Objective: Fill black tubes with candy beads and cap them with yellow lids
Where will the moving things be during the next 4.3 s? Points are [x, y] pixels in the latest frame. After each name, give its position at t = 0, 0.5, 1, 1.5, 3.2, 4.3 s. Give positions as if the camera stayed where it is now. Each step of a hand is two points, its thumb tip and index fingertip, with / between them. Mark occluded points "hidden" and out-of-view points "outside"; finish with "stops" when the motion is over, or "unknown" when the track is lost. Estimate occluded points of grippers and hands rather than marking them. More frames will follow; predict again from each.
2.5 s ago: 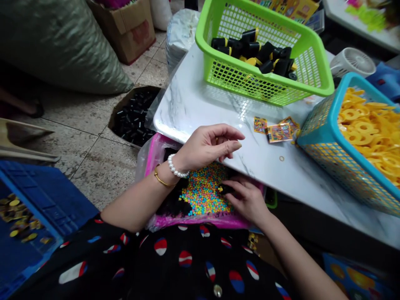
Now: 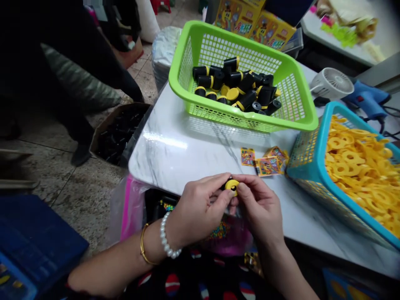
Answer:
yellow flip lid: hidden hidden hidden hidden [251, 268] [204, 238]
left hand: [231, 194]/[238, 182] [230, 186]/[238, 189] [229, 194]/[239, 179] [229, 193]/[238, 182] [224, 193]/[230, 183] [227, 216]/[233, 200]
right hand: [237, 186]/[233, 181] [232, 185]/[234, 180] [250, 191]/[241, 183] [228, 184]/[234, 180] [241, 263]/[239, 270] [203, 227]/[197, 216]

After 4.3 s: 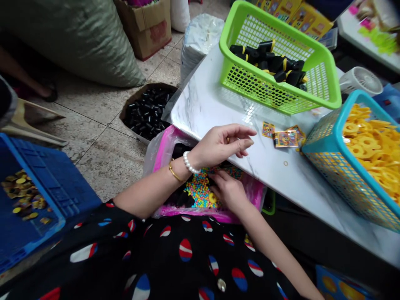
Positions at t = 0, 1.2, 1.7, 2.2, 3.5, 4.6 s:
black plastic tube: hidden [233, 184] [235, 143] [231, 140] [235, 144] [234, 140]
yellow flip lid: hidden [252, 199] [246, 142] [239, 140] [241, 144] [240, 139]
left hand: [253, 146]/[258, 140] [234, 192]/[244, 175] [238, 149]/[242, 136] [240, 142]/[241, 143] [235, 151]/[247, 135] [233, 150]/[240, 136]
right hand: [215, 185]/[211, 176] [251, 201]/[251, 187] [242, 150]/[244, 139] [241, 145]/[239, 140] [249, 143]/[245, 138] [235, 144]/[239, 135]

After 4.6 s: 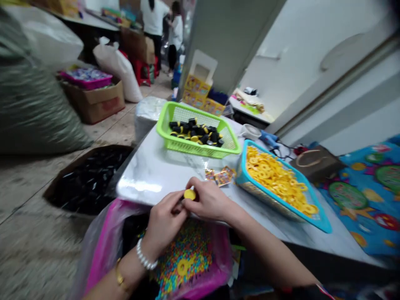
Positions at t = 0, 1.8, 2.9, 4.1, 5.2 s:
black plastic tube: hidden [183, 234] [183, 236] [191, 248] [181, 206]
left hand: [187, 207]/[190, 193] [183, 243]/[189, 228] [185, 250]/[189, 232] [196, 266]/[195, 239] [184, 212]/[182, 201]

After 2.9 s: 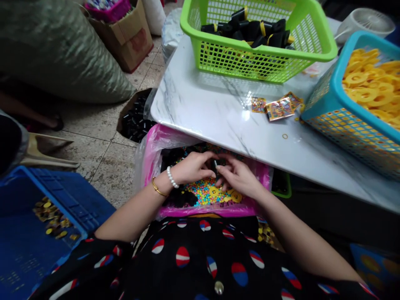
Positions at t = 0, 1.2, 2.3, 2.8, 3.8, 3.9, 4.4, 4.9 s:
black plastic tube: [212, 164] [221, 172] [210, 131] [212, 132] [213, 133] [214, 133] [215, 133] [216, 128]
yellow flip lid: hidden hidden hidden hidden [210, 178] [213, 174] [224, 154] [242, 126]
left hand: [214, 174]/[219, 162] [224, 186]/[225, 165] [214, 138]/[211, 124] [214, 138]/[214, 125] [216, 139]/[213, 125] [217, 139]/[214, 125] [215, 139]/[215, 124] [221, 134]/[217, 123]
right hand: [217, 170]/[215, 160] [226, 177]/[222, 167] [216, 183]/[214, 187] [224, 133]/[212, 123] [214, 173]/[213, 177] [220, 169]/[217, 171] [226, 151]/[222, 150] [251, 129]/[242, 126]

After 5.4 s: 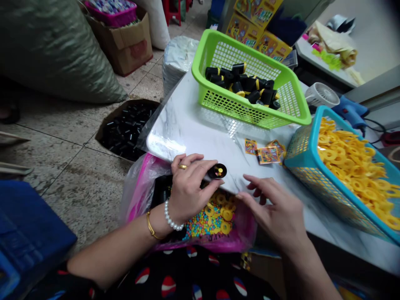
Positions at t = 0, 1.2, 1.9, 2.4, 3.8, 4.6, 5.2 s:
black plastic tube: [217, 172] [216, 172] [215, 173] [214, 170] [221, 176] [218, 171] [226, 170]
yellow flip lid: hidden [223, 173] [221, 171] [220, 168] [228, 172] [224, 169] [231, 168]
left hand: [222, 179]/[218, 164] [215, 176]/[220, 164] [221, 170]/[222, 167] [227, 177]/[223, 164] [223, 168]/[228, 162] [225, 181]/[225, 164] [225, 180]/[223, 174]
right hand: [245, 194]/[246, 180] [227, 166]/[232, 171] [225, 166]/[229, 172] [223, 161]/[226, 167] [222, 163]/[227, 167] [230, 165]/[232, 169] [221, 182]/[217, 167]

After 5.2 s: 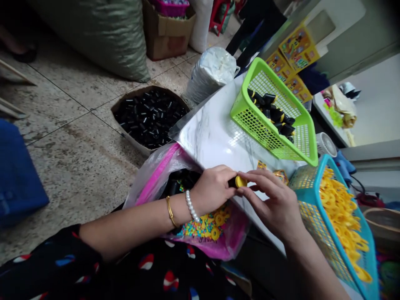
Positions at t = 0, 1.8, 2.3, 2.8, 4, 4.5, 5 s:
black plastic tube: [233, 182] [294, 134] stops
yellow flip lid: [241, 182] [298, 141] stops
black plastic tube: hidden hidden hidden hidden [225, 221] [232, 212] [236, 217]
left hand: [241, 190]/[241, 184] [232, 191]/[226, 199] [230, 188]/[237, 202] [239, 210]/[234, 207] [233, 239]/[240, 217] [235, 223]/[243, 211] [237, 232]/[247, 213]
right hand: [240, 191]/[240, 177] [315, 169]/[315, 157] [211, 197]/[211, 187] unknown

